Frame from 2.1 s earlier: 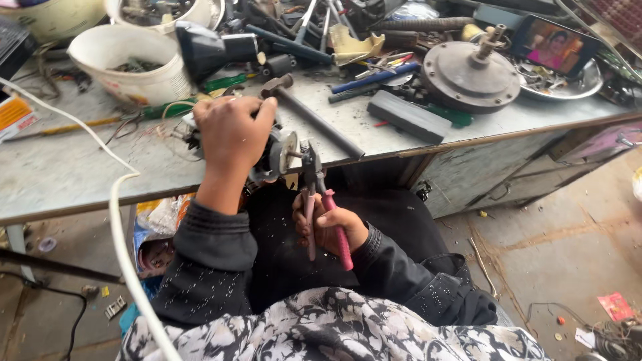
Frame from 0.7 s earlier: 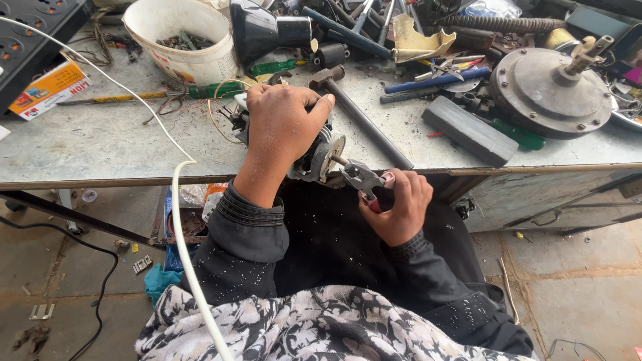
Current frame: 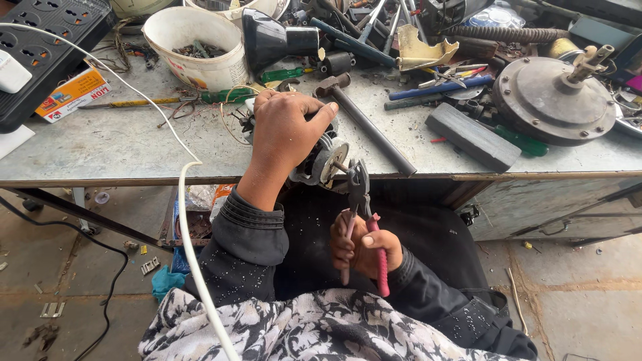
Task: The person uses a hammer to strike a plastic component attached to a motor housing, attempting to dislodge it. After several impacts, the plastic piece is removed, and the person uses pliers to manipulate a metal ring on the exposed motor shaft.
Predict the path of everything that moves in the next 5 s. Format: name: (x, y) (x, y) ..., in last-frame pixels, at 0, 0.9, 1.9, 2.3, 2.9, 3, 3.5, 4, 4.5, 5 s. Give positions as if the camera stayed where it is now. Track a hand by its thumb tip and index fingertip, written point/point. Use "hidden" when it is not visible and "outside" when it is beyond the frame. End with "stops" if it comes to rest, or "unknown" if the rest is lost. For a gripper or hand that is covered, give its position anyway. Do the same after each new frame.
pliers with red and pink handles: (362, 213) (374, 209) (369, 223) (395, 224) (397, 211) (395, 212) (367, 229) (373, 221) (376, 225) (375, 217)
right hand: (368, 241)/(346, 231) (377, 223)/(353, 196) (365, 243)/(336, 216) (416, 229)/(355, 232) (387, 232)/(356, 226) (382, 236)/(357, 227) (360, 239)/(344, 236) (361, 234)/(346, 236) (363, 232)/(351, 231) (360, 229)/(345, 233)

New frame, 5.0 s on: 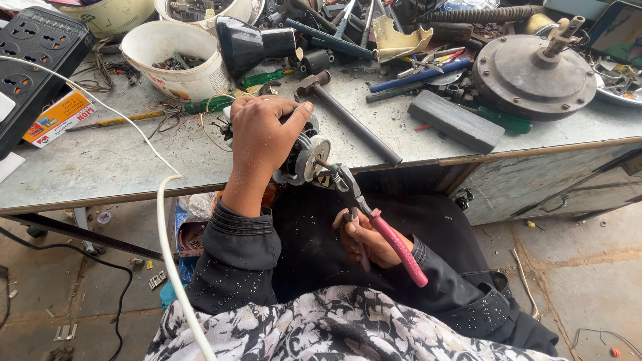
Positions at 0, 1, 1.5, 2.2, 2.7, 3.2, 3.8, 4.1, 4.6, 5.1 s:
pliers with red and pink handles: (364, 211) (362, 204) (365, 209) (361, 201) (357, 199) (352, 203) (372, 188) (360, 193) (342, 211) (366, 186)
left hand: (310, 104)/(303, 115) (309, 103)/(302, 114) (308, 103)/(301, 113) (308, 103)/(301, 113) (307, 104)/(300, 114) (315, 113)/(306, 114) (320, 116)/(308, 120) (315, 112)/(306, 117) (307, 115)/(302, 120) (322, 112)/(311, 121)
right hand: (350, 224)/(337, 229) (403, 190)/(330, 208) (413, 193)/(327, 221) (411, 190)/(326, 207) (373, 219)/(328, 215) (349, 226)/(351, 196) (378, 187)/(379, 168) (355, 207)/(367, 183) (338, 243)/(328, 220) (366, 198)/(381, 173)

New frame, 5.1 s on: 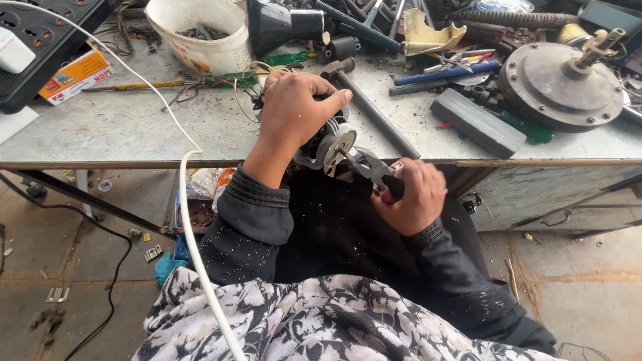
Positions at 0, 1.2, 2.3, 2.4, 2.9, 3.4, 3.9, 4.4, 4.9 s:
pliers with red and pink handles: (383, 175) (379, 174) (375, 187) (377, 188) (365, 199) (356, 195) (372, 222) (419, 200) (387, 216)
grey electric motor: (309, 128) (310, 112) (310, 112) (310, 112) (306, 118) (308, 115) (302, 107) (298, 104) (298, 104)
left hand: (350, 94)/(337, 103) (390, 184)/(388, 163) (386, 175)/(391, 180) (389, 178)/(391, 185) (368, 108)/(345, 88) (345, 106)/(346, 101) (330, 91)/(333, 81) (393, 175)/(387, 146) (370, 175)/(377, 176)
right hand: (381, 187)/(400, 164) (376, 193)/(401, 161) (411, 234)/(365, 223) (413, 235)/(365, 224) (397, 248)/(365, 226) (364, 229)/(373, 191) (391, 257)/(386, 210) (438, 258)/(403, 202) (418, 257)/(389, 228)

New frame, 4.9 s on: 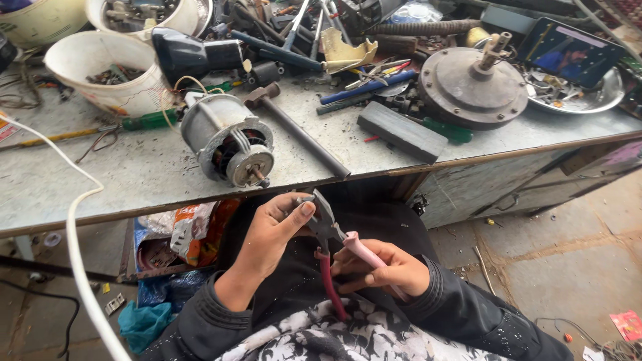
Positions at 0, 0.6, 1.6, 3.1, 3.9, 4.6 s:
pliers with red and pink handles: (334, 244) (306, 247) (288, 234) (323, 223) (340, 215) (326, 230)
grey electric motor: (226, 138) (226, 138) (226, 138) (244, 138) (246, 147) (240, 149)
left hand: (308, 207)/(318, 204) (266, 239)/(290, 237) (280, 252)/(290, 241) (280, 140)/(286, 126) (275, 124)/(266, 127) (252, 97)/(256, 105)
right hand: (372, 280)/(341, 253) (348, 273)/(313, 249) (323, 259)/(283, 234) (337, 255)/(320, 210) (339, 245)/(330, 206) (335, 249)/(315, 225)

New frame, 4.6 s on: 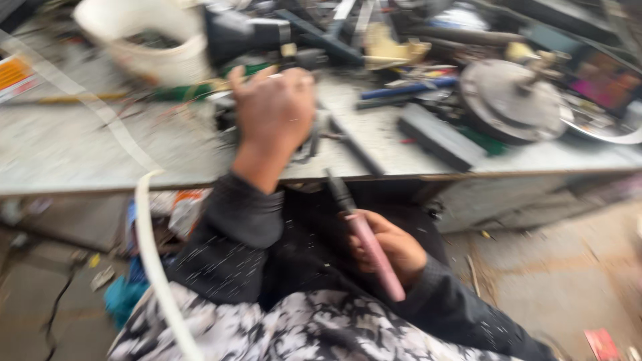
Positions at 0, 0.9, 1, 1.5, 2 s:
pliers with red and pink handles: (355, 219) (377, 210) (379, 211) (414, 129) (374, 103)
left hand: (303, 73)/(301, 82) (311, 70)/(290, 83) stops
right hand: (363, 239)/(342, 213) (375, 232)/(360, 209) (379, 229)/(362, 206) (419, 139)/(415, 114) (350, 139)/(355, 117)

